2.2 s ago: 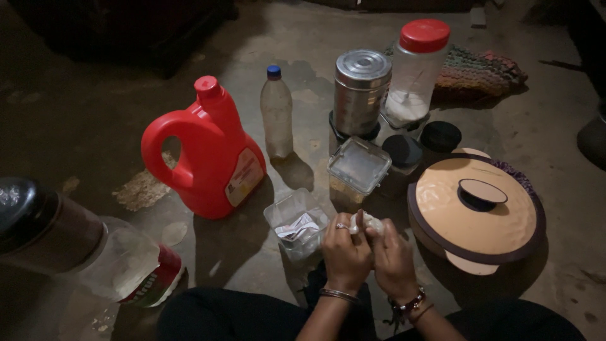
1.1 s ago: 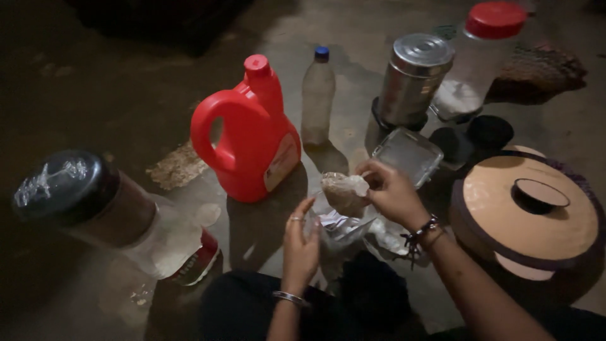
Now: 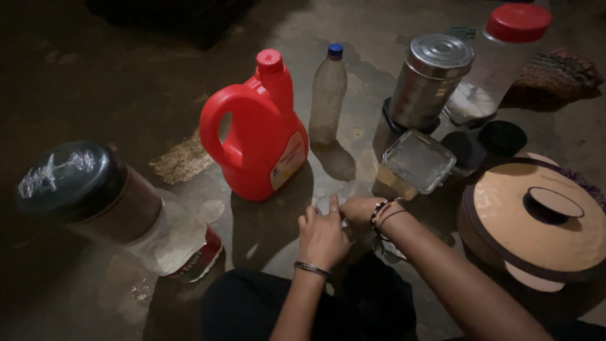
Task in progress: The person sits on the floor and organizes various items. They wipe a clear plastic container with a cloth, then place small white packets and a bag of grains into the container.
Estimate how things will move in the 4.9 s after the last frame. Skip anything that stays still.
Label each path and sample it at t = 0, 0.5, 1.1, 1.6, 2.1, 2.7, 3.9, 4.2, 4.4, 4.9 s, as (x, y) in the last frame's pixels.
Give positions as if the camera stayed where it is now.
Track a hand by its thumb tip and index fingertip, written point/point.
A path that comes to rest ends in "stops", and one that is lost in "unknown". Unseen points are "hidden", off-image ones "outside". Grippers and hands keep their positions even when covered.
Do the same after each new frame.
small clear packet of grains: hidden hidden hidden (341, 222) (344, 227) (346, 233) (369, 230) stops
knotted white plastic bag: (391, 248) (391, 248) (391, 248) (391, 248) (391, 248) (391, 248) (435, 220) (464, 238) (467, 238) (472, 239)
left hand: (339, 230)/(331, 195) (342, 231)/(337, 189) (327, 217)/(313, 187) (326, 212)/(323, 194) (328, 212)/(326, 195) (328, 215)/(325, 195) (425, 234)/(416, 194) (451, 250)/(459, 212) (439, 244)/(445, 224) (440, 239)/(451, 217)
right hand: (351, 228)/(344, 222) (352, 208)/(347, 200) (357, 234)/(337, 228) (352, 225)/(333, 210) (337, 223)/(340, 222) (351, 219)/(342, 218) (445, 231)/(439, 219) (464, 244)/(458, 224) (475, 241)/(475, 219) (486, 259)/(493, 216)

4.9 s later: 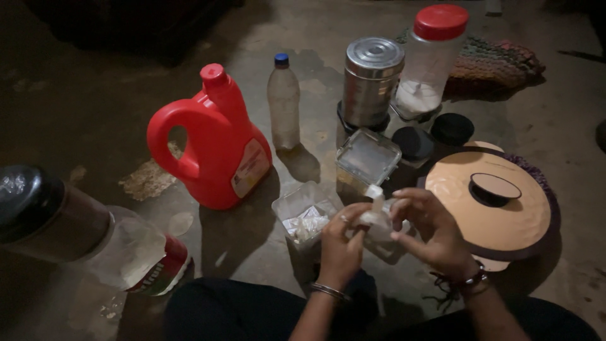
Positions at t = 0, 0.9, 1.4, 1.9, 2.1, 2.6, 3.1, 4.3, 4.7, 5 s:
knotted white plastic bag: (382, 223) (393, 229) (395, 218) (404, 214) (400, 213) (391, 215) (391, 215) (393, 215) (386, 216) (388, 226)
left hand: (364, 227)/(371, 205) (369, 218)/(374, 206) (382, 205)/(371, 203) (377, 212)/(375, 201) (363, 217)/(361, 205) (364, 208)/(359, 189) (384, 218)/(364, 203) (391, 239)/(386, 242) (379, 223)/(377, 220) (378, 223)/(379, 228)
right hand: (395, 240)/(395, 200) (410, 199)/(403, 193) (401, 215)/(395, 185) (435, 193)/(413, 180) (432, 188)/(417, 173) (408, 203)/(400, 190) (399, 220)/(402, 178) (435, 184)/(425, 182) (431, 184)/(425, 189) (411, 194)/(411, 194)

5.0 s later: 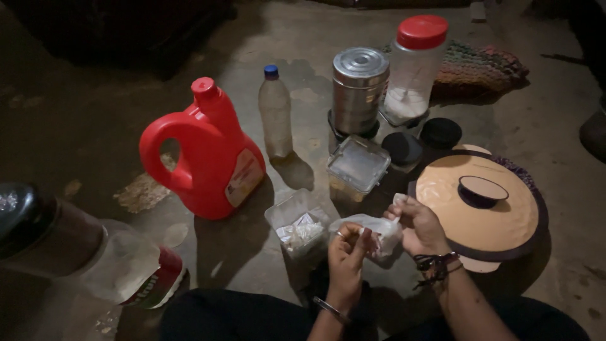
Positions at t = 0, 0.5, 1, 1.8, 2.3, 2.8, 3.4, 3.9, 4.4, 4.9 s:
knotted white plastic bag: (377, 234) (381, 224) (376, 221) (385, 227) (381, 234) (365, 218) (362, 222) (377, 225) (392, 200) (397, 217)
left hand: (367, 231)/(368, 236) (375, 223)/(366, 195) (375, 226)/(381, 208) (376, 232)/(375, 210) (370, 229)/(373, 215) (368, 226)/(365, 233) (363, 223)/(370, 221) (372, 221)/(375, 220) (415, 237)/(413, 208) (397, 217)/(378, 185)
right hand: (400, 201)/(400, 201) (395, 203)/(388, 200) (382, 220)/(377, 199) (387, 216)/(385, 202) (391, 212)/(388, 186) (373, 226)/(368, 193) (384, 218)/(378, 210) (405, 197)/(396, 184) (386, 229)/(401, 170) (407, 209)/(413, 164)

